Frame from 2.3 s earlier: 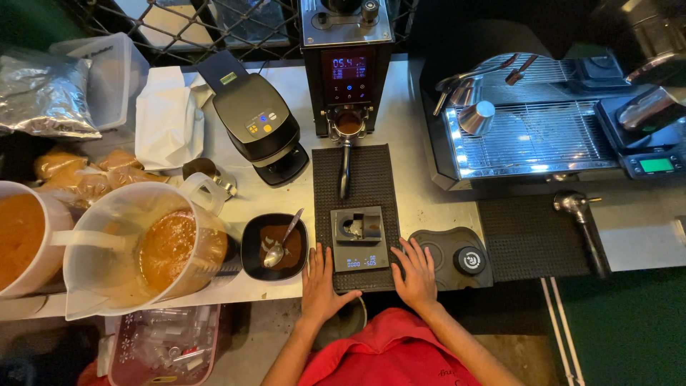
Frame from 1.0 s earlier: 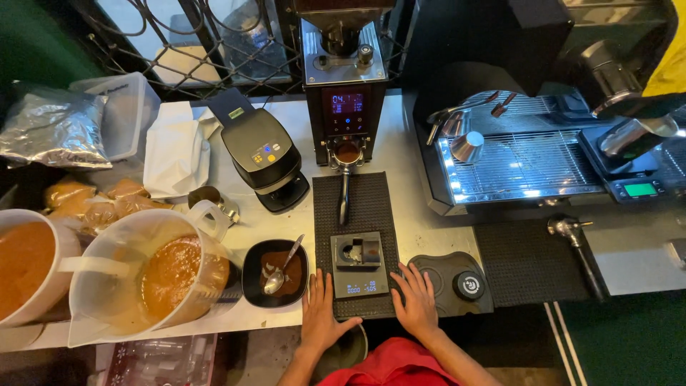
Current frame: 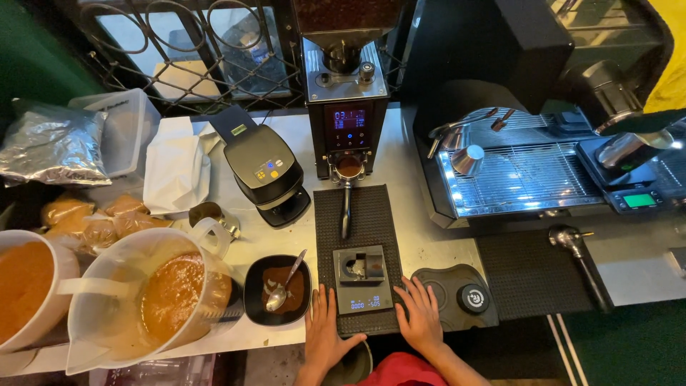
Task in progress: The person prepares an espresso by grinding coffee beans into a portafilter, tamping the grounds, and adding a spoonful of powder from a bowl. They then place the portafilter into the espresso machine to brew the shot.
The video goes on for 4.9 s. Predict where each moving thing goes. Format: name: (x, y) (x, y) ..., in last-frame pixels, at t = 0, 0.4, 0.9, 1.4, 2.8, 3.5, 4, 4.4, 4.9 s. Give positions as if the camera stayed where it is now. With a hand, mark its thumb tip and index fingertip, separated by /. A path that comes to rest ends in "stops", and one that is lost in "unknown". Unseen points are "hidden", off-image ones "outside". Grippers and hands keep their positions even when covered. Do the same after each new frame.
portafilter with black handle: (347, 193) (347, 193) (347, 193) (347, 193) (347, 193) (347, 193) (356, 192) (387, 243) (383, 263)
metal dosing ring: (348, 166) (348, 166) (348, 166) (348, 166) (348, 166) (348, 166) (348, 169) (366, 227) (360, 264)
right hand: (397, 305)/(394, 289) (398, 305)/(394, 289) (399, 299)/(396, 289) (400, 298)/(396, 289) (399, 297)/(395, 284) (361, 213)/(360, 208) (359, 199)/(354, 207) (394, 243)/(396, 258) (387, 255)/(393, 255)

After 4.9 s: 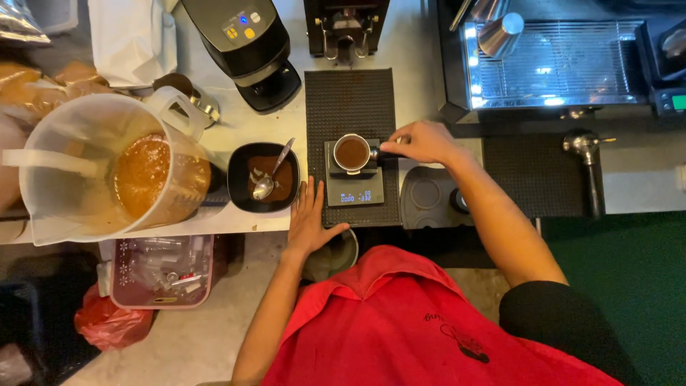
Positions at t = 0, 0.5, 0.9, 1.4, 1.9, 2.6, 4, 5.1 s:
black bowl of coffee powder: (263, 177) (263, 177) (263, 177) (265, 187) (286, 216) (313, 207) (302, 201) (298, 204)
metal spoon: (271, 174) (271, 174) (271, 174) (271, 174) (299, 217) (373, 174) (385, 144) (387, 147)
left hand: (349, 228)/(321, 183) (349, 229)/(321, 183) (304, 227)/(295, 216) (252, 207)/(228, 205) (260, 230)/(242, 216) (287, 224)/(271, 211) (278, 220)/(264, 208) (274, 222)/(260, 211)
right hand: (383, 144)/(390, 145) (393, 209)/(393, 189) (328, 215)/(329, 188) (285, 163)/(290, 152) (303, 221)/(299, 210) (393, 179)/(395, 187) (398, 142)/(395, 132) (401, 145)/(401, 137)

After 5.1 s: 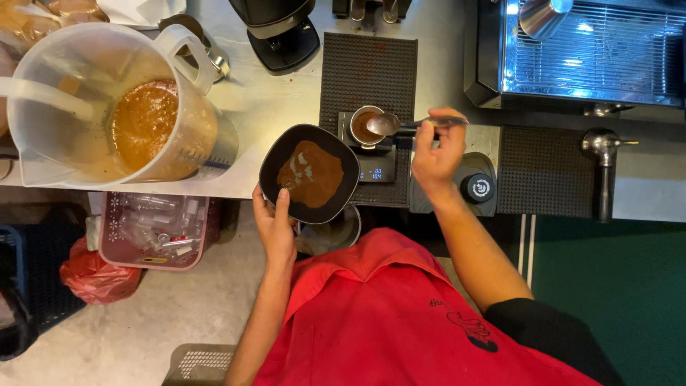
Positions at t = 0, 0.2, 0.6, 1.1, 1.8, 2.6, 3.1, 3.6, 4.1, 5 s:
portafilter with black handle: (396, 131) (396, 131) (396, 131) (396, 131) (396, 131) (448, 176) (440, 237) (442, 238) stops
black bowl of coffee powder: (309, 174) (310, 175) (309, 176) (309, 174) (277, 144) stops
metal spoon: (409, 123) (402, 123) (414, 116) (361, 160) (285, 132) stops
round black coffee distributor with logo: (478, 188) (478, 188) (478, 188) (478, 188) (478, 188) (478, 188) (478, 188) (478, 188) (478, 188) (456, 219)
metal dosing ring: (368, 124) (368, 124) (368, 124) (368, 124) (368, 124) (430, 154) (445, 214) (461, 219) (467, 180) (472, 183)
left hand: (282, 190)/(268, 177) (283, 191)/(269, 178) (284, 192)/(270, 179) (281, 188)/(268, 178) (268, 170)/(245, 176) (368, 216)/(367, 222) (436, 236)/(433, 219) (451, 238)/(472, 194) (468, 197)/(470, 155) (454, 240)/(463, 205)
right hand: (428, 121)/(430, 113) (421, 116)/(419, 110) (435, 110)/(439, 102) (379, 160)/(384, 146) (327, 172)/(322, 161) (452, 183)/(451, 204) (436, 248)/(425, 261) (440, 246)/(431, 261) (445, 246)/(439, 261) (449, 248)/(445, 260)

